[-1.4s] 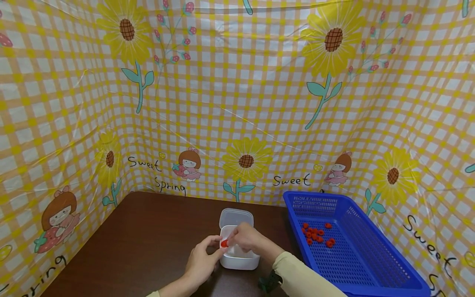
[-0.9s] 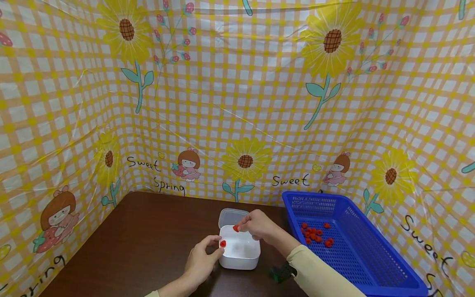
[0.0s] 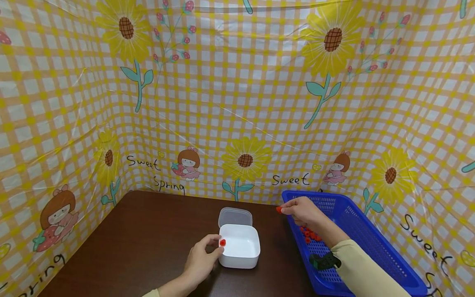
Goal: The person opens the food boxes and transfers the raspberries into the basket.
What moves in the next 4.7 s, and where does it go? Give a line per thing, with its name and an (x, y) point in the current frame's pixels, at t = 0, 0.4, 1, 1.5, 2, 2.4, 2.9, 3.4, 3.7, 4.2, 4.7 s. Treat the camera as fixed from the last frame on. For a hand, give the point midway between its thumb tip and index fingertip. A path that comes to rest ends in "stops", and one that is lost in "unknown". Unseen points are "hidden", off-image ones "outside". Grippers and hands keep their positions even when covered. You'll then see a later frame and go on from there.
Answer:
red raspberry: (279, 210) (298, 212) (314, 227) (317, 232) hidden hidden hidden hidden hidden hidden hidden
right hand: (291, 208) (310, 211) (328, 226) (332, 231) (314, 213) (299, 206) (280, 211) (264, 219) (254, 223) (245, 227) (240, 232)

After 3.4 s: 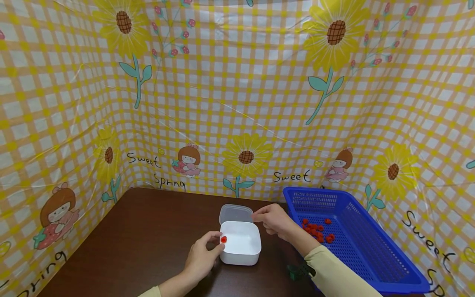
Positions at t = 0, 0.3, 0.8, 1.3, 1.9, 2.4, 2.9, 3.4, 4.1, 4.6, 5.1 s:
red raspberry: (223, 239) (223, 239) (223, 239) (223, 239) (223, 239) (223, 239) (223, 241) (225, 240) (238, 225) (259, 216) (288, 211)
right hand: (264, 217) (255, 221) (246, 225) (241, 229) (239, 234) (238, 236) (239, 239) (239, 239) (251, 223) (272, 214) (301, 209)

